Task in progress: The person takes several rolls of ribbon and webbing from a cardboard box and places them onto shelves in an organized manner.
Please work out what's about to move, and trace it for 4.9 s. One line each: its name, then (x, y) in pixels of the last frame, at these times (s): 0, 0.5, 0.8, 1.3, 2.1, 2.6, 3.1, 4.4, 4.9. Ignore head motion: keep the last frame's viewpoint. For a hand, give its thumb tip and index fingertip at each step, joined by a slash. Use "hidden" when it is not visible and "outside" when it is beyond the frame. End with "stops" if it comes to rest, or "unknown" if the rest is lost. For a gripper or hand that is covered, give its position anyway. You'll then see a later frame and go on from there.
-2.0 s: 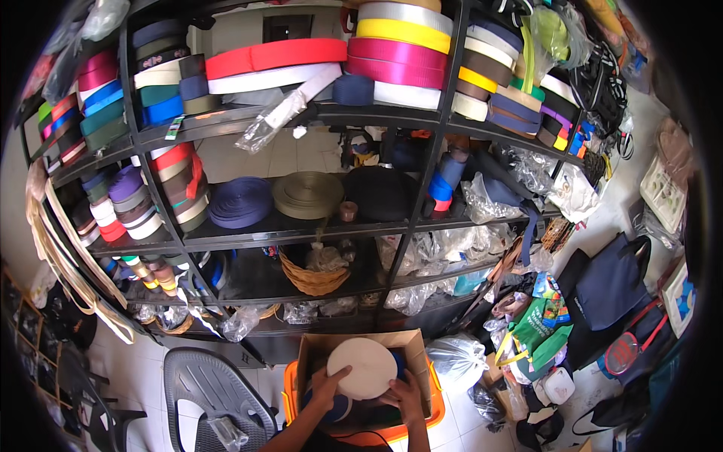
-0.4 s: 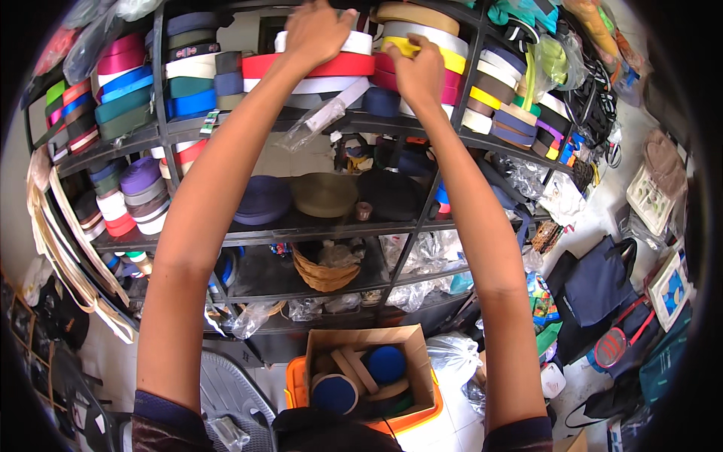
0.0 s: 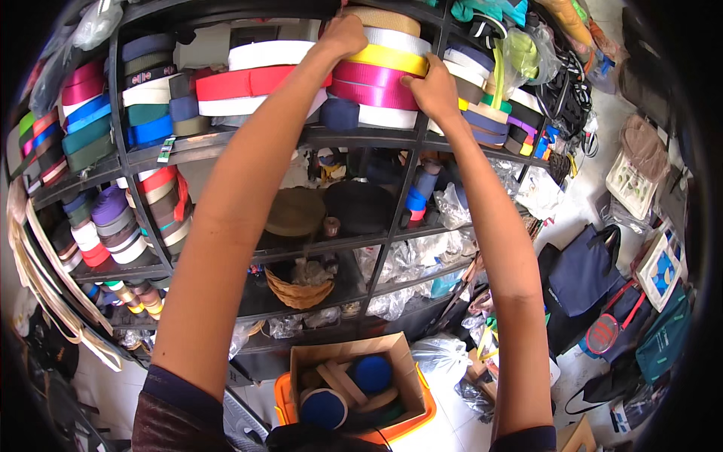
bright blue webbing roll: (323, 409) (323, 409) (323, 409) (321, 412) (350, 326) (308, 91) (286, 34) (293, 42) (272, 110)
left hand: (360, 41)/(355, 37) (349, 84)/(344, 79) (337, 358)/(337, 356) (315, 418)/(304, 405) (329, 331)/(309, 305) (286, 107)/(241, 71) (284, 47)/(250, 48) (283, 28)/(260, 34) (264, 136)/(226, 103)
right hand: (401, 79)/(426, 56) (406, 143)/(425, 127) (387, 361)/(389, 354) (336, 421)/(342, 411) (366, 348)/(385, 311) (308, 150)/(375, 82) (295, 46)/(334, 30) (302, 29)/(321, 38) (297, 144)/(362, 85)

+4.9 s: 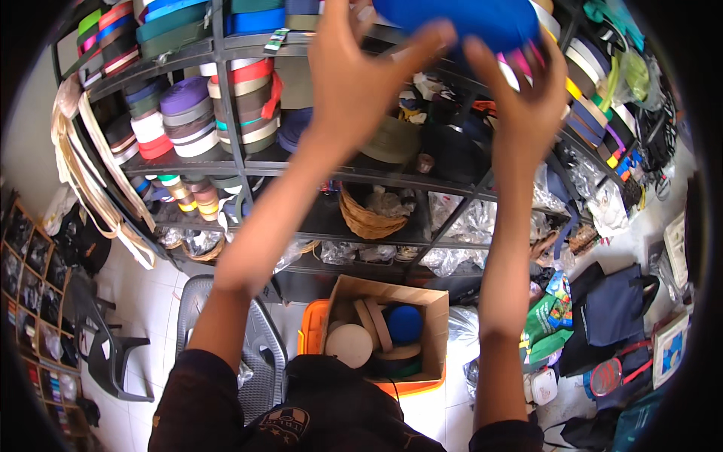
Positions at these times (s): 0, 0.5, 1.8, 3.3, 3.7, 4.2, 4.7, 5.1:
bright blue webbing roll: (458, 17) (335, 138) (319, 127) (319, 127) (319, 127) (319, 127) (319, 127) hidden
off-white webbing roll: (349, 346) (349, 346) (351, 349) (391, 348) (387, 354) (374, 324) (387, 343) (391, 337)
left hand: (440, 38)/outside (334, 170)/(296, 134) (339, 347)/(334, 332) (367, 335)/(382, 339) (367, 336)/(378, 341) (360, 329)/(377, 330) (362, 336)/(379, 341) (361, 325)/(378, 329)
right hand: (469, 60)/(529, 35) (347, 171)/(380, 133) (361, 356)/(366, 350) (397, 346)/(411, 323) (386, 348)/(405, 324) (369, 342)/(390, 321) (384, 356)/(403, 325) (389, 345)/(417, 316)

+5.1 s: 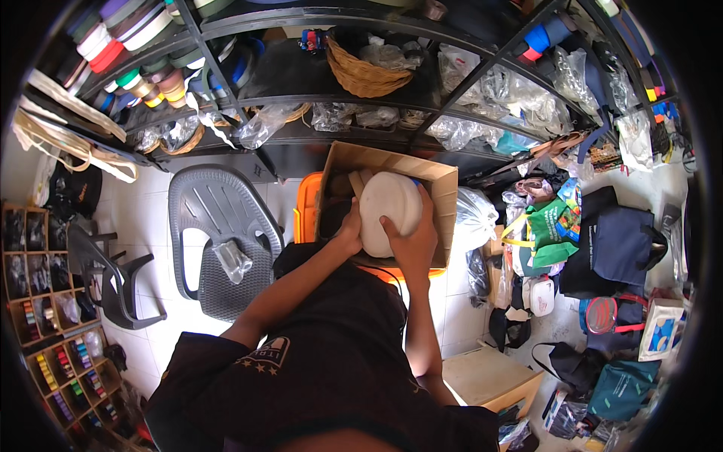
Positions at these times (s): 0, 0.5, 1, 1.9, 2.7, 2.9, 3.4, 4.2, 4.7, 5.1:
off-white webbing roll: (391, 214) (402, 192) (427, 188) (442, 224) (410, 254) (414, 262) (411, 209) (408, 204) (401, 211) (404, 220)
left hand: (356, 199)/(377, 203) (377, 224)/(386, 223) (385, 221)/(397, 217) (410, 178)/(424, 183) (390, 193)/(401, 208) (398, 203)/(402, 219) (365, 181)/(391, 185) (354, 175)/(386, 175) (350, 176)/(382, 178) (358, 173)/(377, 188)
right hand: (387, 224)/(421, 189) (400, 211)/(432, 185) (424, 206)/(459, 175) (448, 256)/(487, 215) (423, 256)/(439, 225) (425, 258)/(437, 228) (399, 239)/(457, 220) (424, 237)/(459, 214) (421, 244)/(445, 219) (440, 205)/(453, 197)

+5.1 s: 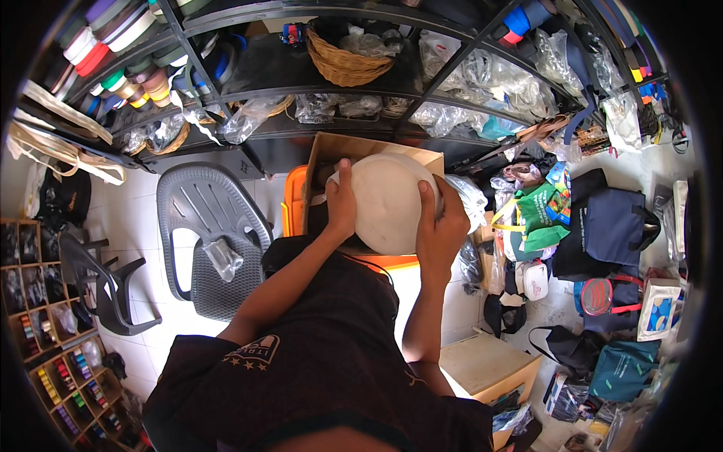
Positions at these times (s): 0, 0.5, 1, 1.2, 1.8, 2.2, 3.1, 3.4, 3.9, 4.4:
off-white webbing roll: (390, 203) (388, 198) (398, 196) (398, 226) (410, 195) (408, 233) (399, 184) (390, 142) outside outside
left hand: (342, 160)/(362, 175) (336, 156)/(352, 167) (347, 159)/(374, 166) (369, 170)/(382, 182) (354, 156)/(384, 163) (389, 182)/(395, 190) (334, 146)/(363, 152) (320, 101)/(353, 118) outside outside
right hand: (424, 185)/(437, 178) (420, 211)/(436, 193) (401, 212)/(437, 179) (406, 230)/(423, 185) (402, 220)/(452, 201) (418, 228)/(437, 182) (415, 189)/(448, 150) (415, 142)/(450, 114) outside outside

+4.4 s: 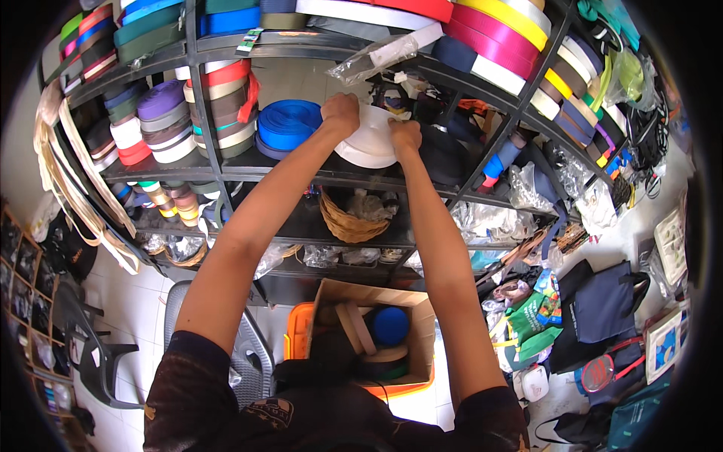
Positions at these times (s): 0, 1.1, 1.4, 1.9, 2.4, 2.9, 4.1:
black webbing roll: (331, 346) (331, 346) (331, 346) (328, 352) (320, 356) (327, 362) (293, 121)
left hand: (346, 110)/(346, 106) (331, 339)/(336, 338) (327, 354)/(330, 352) (311, 369)/(315, 366) (298, 401)/(301, 398) (305, 364)/(311, 360) (292, 118)/(283, 113)
right hand: (390, 121)/(400, 124) (374, 358)/(379, 354) (370, 337)/(382, 328) (336, 351)/(338, 329) (329, 362)/(321, 333) (347, 375)/(350, 363) (300, 139)/(321, 114)

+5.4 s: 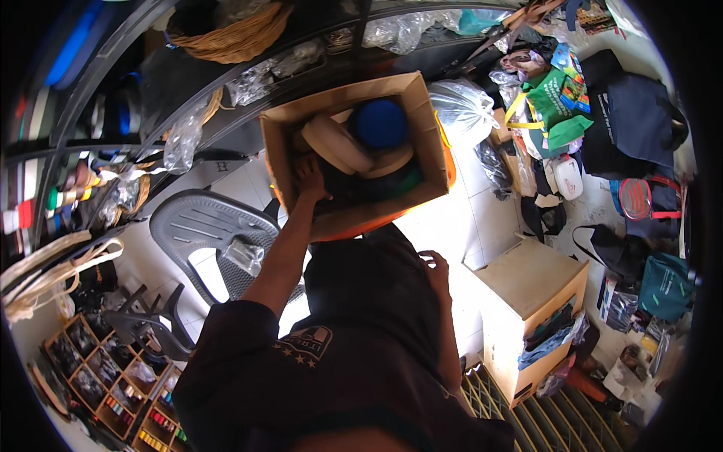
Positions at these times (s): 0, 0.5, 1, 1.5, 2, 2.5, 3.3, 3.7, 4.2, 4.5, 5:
black webbing roll: (338, 186) (339, 190) (341, 190) (359, 187) (351, 192) (343, 206) (340, 185) (300, 174) (266, 178) (279, 157) (313, 220)
left hand: (332, 197)/(312, 157) (333, 198)/(311, 161) (339, 192)/(329, 174) (340, 202)/(328, 182) (298, 192)/(293, 179) (326, 222)/(312, 187) (304, 186)/(291, 155) (255, 187)/(240, 162) (211, 204)/(210, 171) (237, 196)/(229, 164) (295, 196)/(279, 156)
right hand: (421, 260)/(422, 252) (442, 241)/(441, 234) (432, 228)/(430, 222) (371, 203)/(375, 177) (360, 210)/(373, 165) (358, 217)/(356, 174) (368, 190)/(385, 152) (390, 169)/(393, 126) (389, 175)/(384, 148) (370, 165)/(382, 123) (343, 175)/(335, 154)

